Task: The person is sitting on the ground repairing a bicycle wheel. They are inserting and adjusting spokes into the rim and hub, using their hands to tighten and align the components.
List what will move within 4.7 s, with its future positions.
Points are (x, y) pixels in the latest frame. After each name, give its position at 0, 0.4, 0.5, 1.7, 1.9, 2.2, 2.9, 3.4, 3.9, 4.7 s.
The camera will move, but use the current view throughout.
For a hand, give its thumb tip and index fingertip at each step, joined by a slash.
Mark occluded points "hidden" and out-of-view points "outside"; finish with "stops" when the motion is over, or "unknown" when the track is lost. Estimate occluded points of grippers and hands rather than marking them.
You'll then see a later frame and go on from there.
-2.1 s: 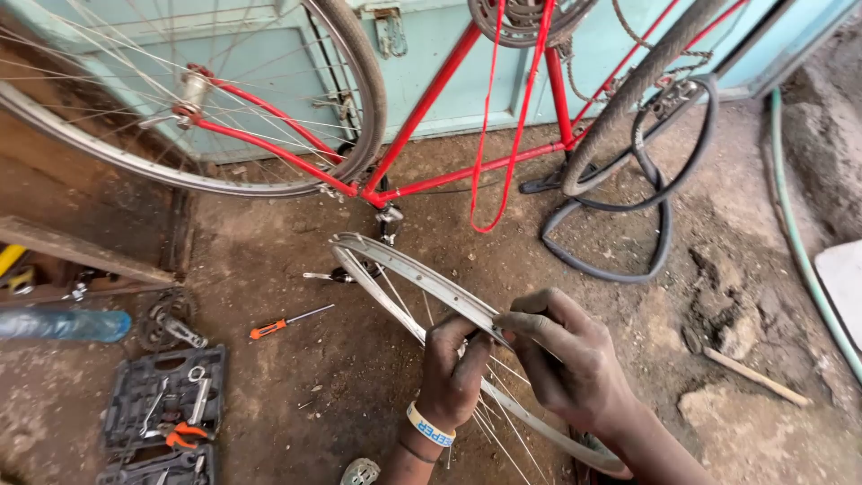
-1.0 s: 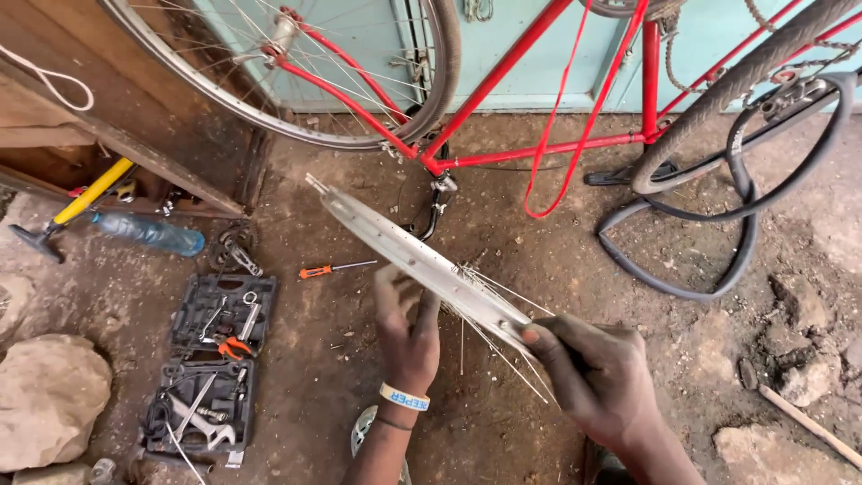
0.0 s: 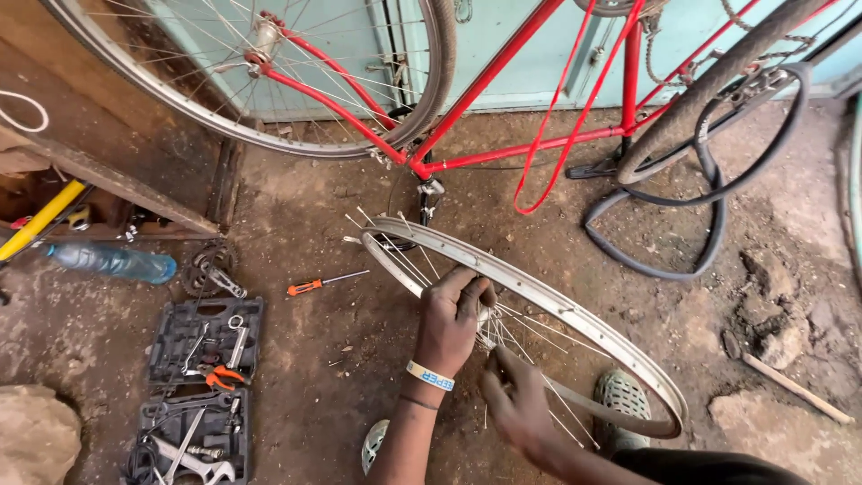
silver bicycle wheel with loose spokes: (512, 326) (517, 327) (516, 327) (539, 292) (529, 287) (520, 302) (526, 300) (503, 318) (491, 339) (490, 349)
left hand: (487, 275)/(489, 304) (485, 277)/(491, 298) (480, 276)/(488, 295) (543, 320)/(516, 311) (512, 310)/(508, 306) (489, 307)/(497, 315) (510, 289)/(508, 287) (482, 298)/(489, 324) (472, 298)/(483, 330) (471, 292)/(483, 325)
right hand: (485, 372)/(486, 387) (493, 377)/(497, 371) (502, 373)/(499, 381) (553, 323)/(519, 340) (534, 336)/(506, 329) (603, 358)/(577, 318) (570, 303)/(550, 268) (527, 304)/(527, 295) (485, 348)/(482, 334) (444, 360)/(442, 338)

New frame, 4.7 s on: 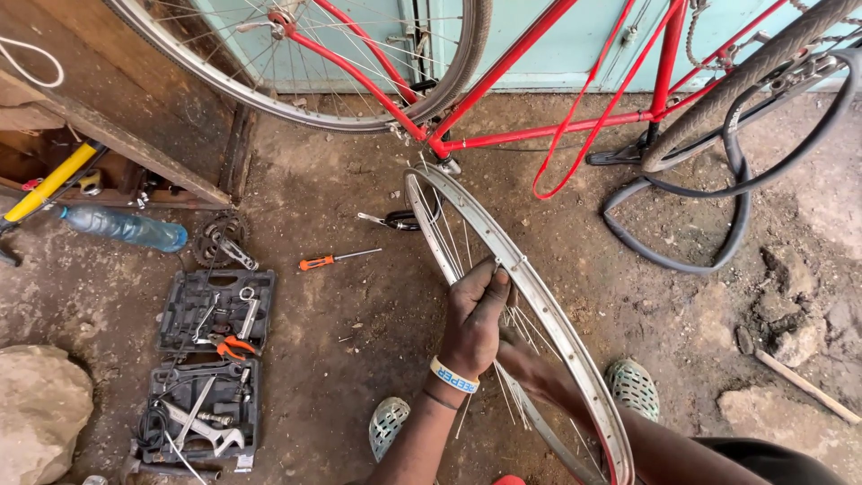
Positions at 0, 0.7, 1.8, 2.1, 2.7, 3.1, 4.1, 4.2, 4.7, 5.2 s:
silver bicycle wheel with loose spokes: (516, 330) (540, 336) (519, 331) (514, 321) (495, 331) (485, 324) (488, 300) (487, 300) (479, 301) (490, 306)
left hand: (503, 270)/(513, 304) (518, 275)/(514, 311) (530, 299)/(511, 333) (512, 286)/(505, 323) (472, 279)/(469, 316) (467, 273)/(454, 311) (481, 270)/(480, 312) (481, 271)/(458, 312) (463, 267)/(444, 307) (500, 275)/(484, 315)
right hand: (466, 339)/(462, 318) (493, 361)/(513, 338) (547, 349)/(536, 343) (517, 370)/(510, 351) (527, 411)/(504, 392) (536, 411)/(512, 370) (500, 334)/(501, 350) (513, 319)/(506, 324) (536, 371)/(534, 369) (494, 358)/(485, 348)

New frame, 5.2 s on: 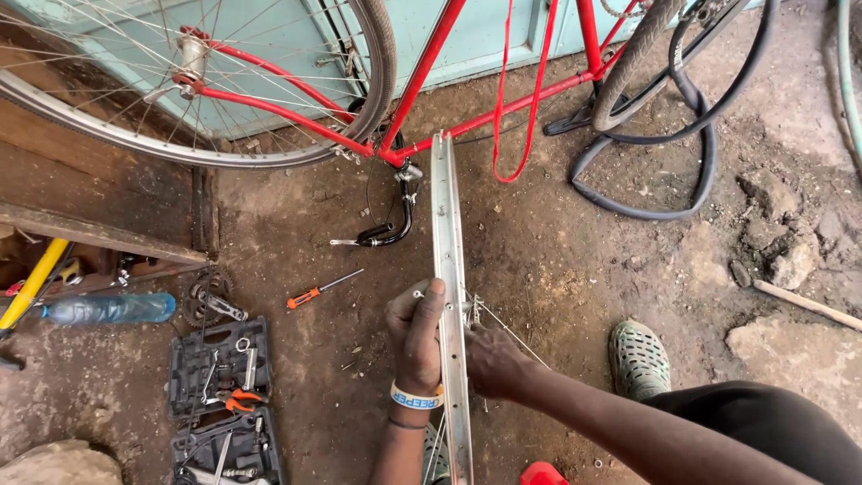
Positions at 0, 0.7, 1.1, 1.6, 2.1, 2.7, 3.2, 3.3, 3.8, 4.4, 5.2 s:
silver bicycle wheel with loose spokes: (453, 313) (446, 318) (454, 316) (446, 327) (442, 328) (437, 325) (426, 337) (424, 335) (414, 343) (421, 341) (426, 341)
left hand: (435, 288)/(431, 329) (421, 284)/(408, 330) (413, 284)/(406, 329) (407, 292)/(411, 312) (393, 281)/(415, 311) (432, 294)/(416, 287) (404, 312)/(398, 312) (392, 312)/(386, 325) (377, 311)/(372, 326) (396, 313)/(391, 328) (399, 318)/(402, 325)
right hand: (477, 358)/(468, 350) (486, 388)/(466, 391) (454, 418)/(460, 387) (483, 442)/(476, 434) (499, 467)/(472, 407) (504, 444)/(472, 370) (480, 450)/(494, 474) (481, 442)/(491, 468) (478, 445)/(481, 438) (450, 389)/(466, 360) (442, 351)/(457, 358)

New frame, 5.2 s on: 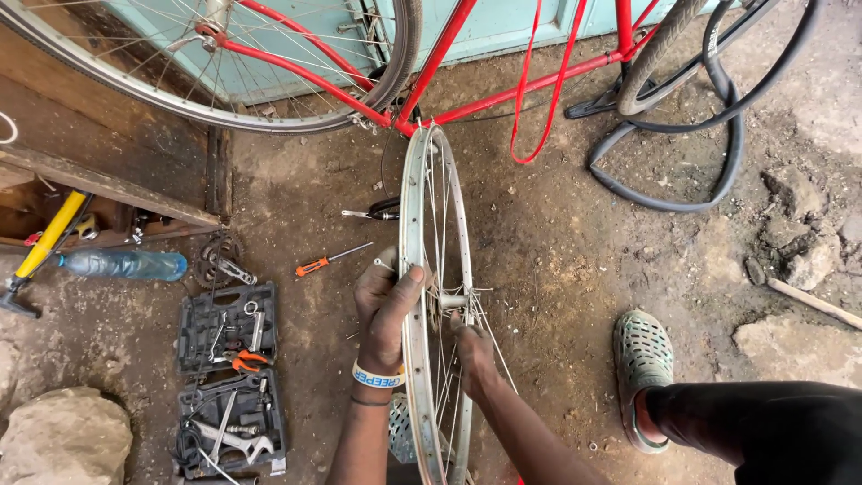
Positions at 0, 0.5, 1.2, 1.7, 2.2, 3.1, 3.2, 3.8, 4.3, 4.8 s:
silver bicycle wheel with loose spokes: (439, 302) (439, 298) (424, 301) (426, 302) (427, 301) (455, 296) stops
left hand: (419, 270)/(420, 278) (419, 262)/(414, 278) (384, 259)/(385, 279) (387, 253)/(394, 269) (400, 251)/(393, 274) (452, 269)/(454, 280) (451, 266)/(454, 278) (453, 265)/(454, 277) (450, 260)/(459, 265) (451, 254)/(444, 274)
right hand: (452, 316)/(465, 326) (450, 393)/(443, 407) (454, 398)/(467, 428) (453, 413)/(460, 448) (467, 369)/(469, 335) (468, 242)/(472, 222) (468, 256)/(465, 238) (472, 256)/(463, 241) (463, 256)/(464, 242) (487, 401)/(465, 384)

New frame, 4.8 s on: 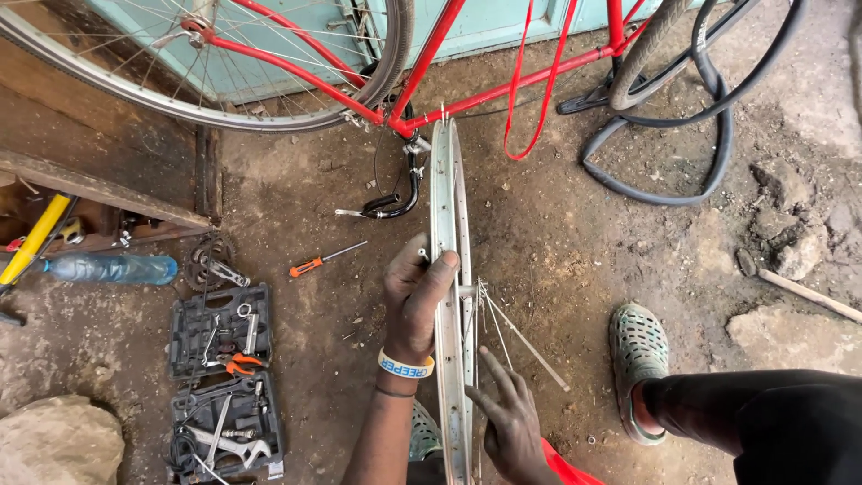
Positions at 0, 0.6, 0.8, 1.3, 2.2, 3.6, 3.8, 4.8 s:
silver bicycle wheel with loose spokes: (454, 296) (451, 294) (452, 291) (452, 292) (454, 293) (479, 297) (493, 290) (506, 252)
left hand: (450, 256)/(443, 278) (442, 258)/(443, 269) (444, 255)/(442, 269) (439, 258)/(439, 268) (446, 261)/(451, 268) (443, 232)/(463, 248) (460, 239)/(474, 264) (471, 232)/(487, 234)
right hand: (488, 404)/(465, 387) (575, 225)/(526, 227) (534, 206)/(542, 202) (504, 315)/(496, 299) (471, 261)/(470, 264) (513, 315)/(514, 269) (535, 298)/(536, 253) (519, 322)/(512, 307)

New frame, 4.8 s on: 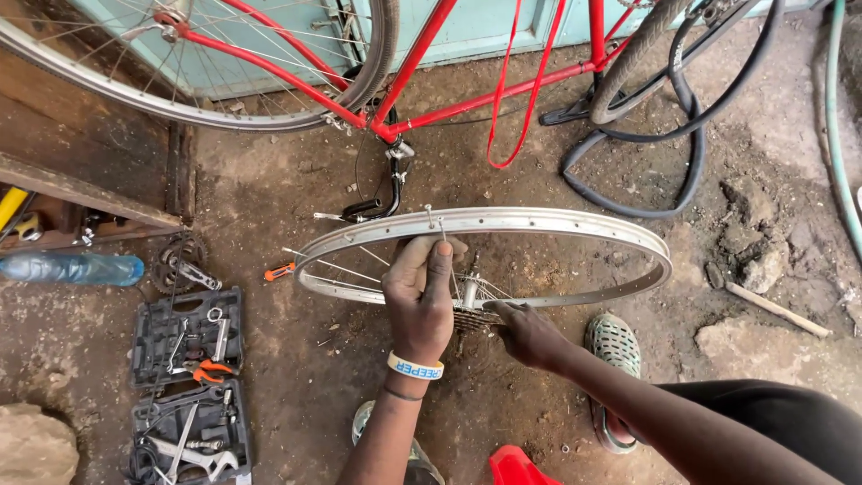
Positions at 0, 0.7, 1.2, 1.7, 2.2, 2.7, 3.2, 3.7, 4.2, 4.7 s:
silver bicycle wheel with loose spokes: (482, 263) (477, 264) (475, 274) (484, 274) (470, 308) (474, 299) (474, 295) (473, 279) (464, 262) (487, 242)
left hand: (445, 244)/(462, 246) (420, 251)/(438, 254) (419, 260)/(434, 273) (389, 265)/(405, 281) (393, 277)/(399, 275) (417, 244)/(434, 261) (419, 239)/(434, 256) (409, 223)/(422, 231) (425, 219)/(440, 221) (464, 238)/(485, 232)
right hand: (494, 332)/(488, 316) (501, 321)/(506, 340) (507, 338)/(505, 342) (477, 379)/(488, 345) (471, 351)/(474, 349) (456, 340)/(454, 351) (479, 377)/(476, 374) (528, 365)/(506, 342) (522, 256)/(517, 252) (496, 215)/(489, 216)

